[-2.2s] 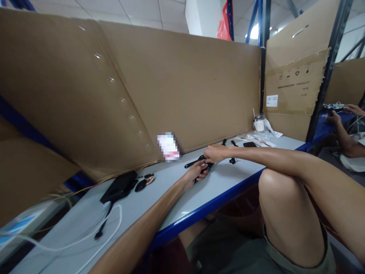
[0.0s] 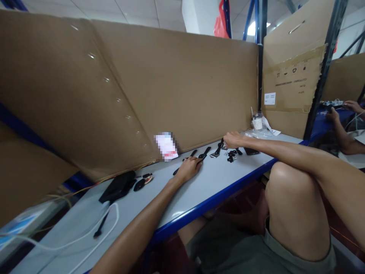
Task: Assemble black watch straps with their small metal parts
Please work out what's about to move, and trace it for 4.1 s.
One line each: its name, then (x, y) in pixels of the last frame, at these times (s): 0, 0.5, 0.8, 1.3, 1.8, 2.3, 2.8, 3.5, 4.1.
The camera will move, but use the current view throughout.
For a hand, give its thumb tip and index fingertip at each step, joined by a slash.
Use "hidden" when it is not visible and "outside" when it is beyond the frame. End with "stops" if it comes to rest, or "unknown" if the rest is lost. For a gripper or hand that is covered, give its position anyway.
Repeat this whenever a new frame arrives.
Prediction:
black watch with straps: (202, 157) (199, 162) (193, 156) (193, 160) (193, 159) (202, 156) (202, 156) (202, 157) (195, 156)
small dark square watch part: (214, 155) (214, 155) (214, 155) (211, 159) (208, 163) (209, 164) stops
left hand: (201, 163)/(203, 162) (200, 165)/(194, 164) (199, 158)/(194, 163) (201, 159)/(197, 162) (198, 159)/(199, 161) (203, 154)/(202, 161) unknown
right hand: (228, 147)/(227, 143) (227, 147)/(227, 144) (226, 150)/(223, 148) (215, 157)/(214, 155) (210, 166)/(212, 163) (211, 170)/(217, 163) (216, 168)/(220, 163) (216, 169)/(221, 163) (217, 162)/(218, 161)

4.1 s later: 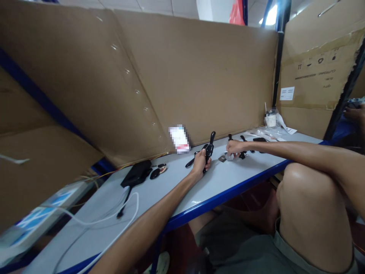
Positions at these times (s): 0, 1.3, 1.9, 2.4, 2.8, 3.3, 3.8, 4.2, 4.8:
small silver metal plate: (230, 158) (218, 151) (215, 150) (215, 151) (215, 151) (206, 150) (209, 151) (209, 151) hidden
left hand: (206, 147)/(210, 152) (209, 147)/(209, 156) (216, 150)/(213, 156) (217, 151)/(213, 156) (217, 153)/(213, 156) (210, 153)/(206, 155) stops
right hand: (228, 158)/(229, 156) (216, 152)/(220, 153) (215, 153)/(218, 155) (218, 153)/(220, 155) (220, 153)/(219, 155) (223, 155)/(226, 155) (222, 164)/(225, 159) (223, 163)/(226, 160) (244, 153)/(244, 151)

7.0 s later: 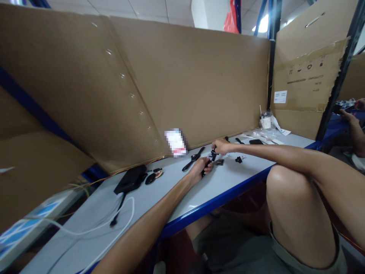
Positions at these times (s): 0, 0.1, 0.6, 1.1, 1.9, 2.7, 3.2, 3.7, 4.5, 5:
right hand: (217, 152)/(213, 152) (216, 154)/(212, 154) (214, 154)/(214, 157) (212, 156)/(213, 158) (212, 154)/(216, 157) (225, 146)/(226, 147) (232, 156)/(228, 155) (224, 156)/(224, 157) (213, 154)/(212, 157) (211, 156)/(211, 153)

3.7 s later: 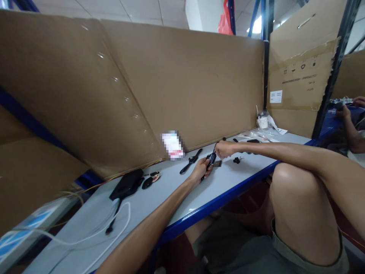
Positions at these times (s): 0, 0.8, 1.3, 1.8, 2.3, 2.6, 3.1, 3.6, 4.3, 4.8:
right hand: (222, 156)/(221, 158) (210, 155)/(209, 158) (208, 157)/(209, 154) (211, 159)/(210, 157) (211, 159)/(212, 158) stops

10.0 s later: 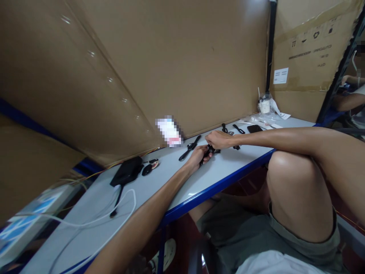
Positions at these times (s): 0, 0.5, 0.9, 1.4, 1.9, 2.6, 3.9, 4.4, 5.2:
black watch with straps: (209, 151) (209, 151) (208, 151) (208, 152) (209, 148) (209, 149) (209, 140) stops
left hand: (212, 150)/(211, 150) (212, 150)/(211, 150) (212, 149)/(209, 150) (212, 150)/(209, 151) (212, 149)/(207, 150) (213, 147)/(209, 149) (213, 141)/(207, 145) stops
right hand: (214, 144)/(210, 145) (213, 143)/(210, 145) (211, 143)/(208, 145) (213, 145)/(211, 147) (212, 141)/(209, 144) (211, 143)/(209, 145) (226, 149)/(225, 150) (225, 150)/(224, 152) (209, 134)/(208, 137)

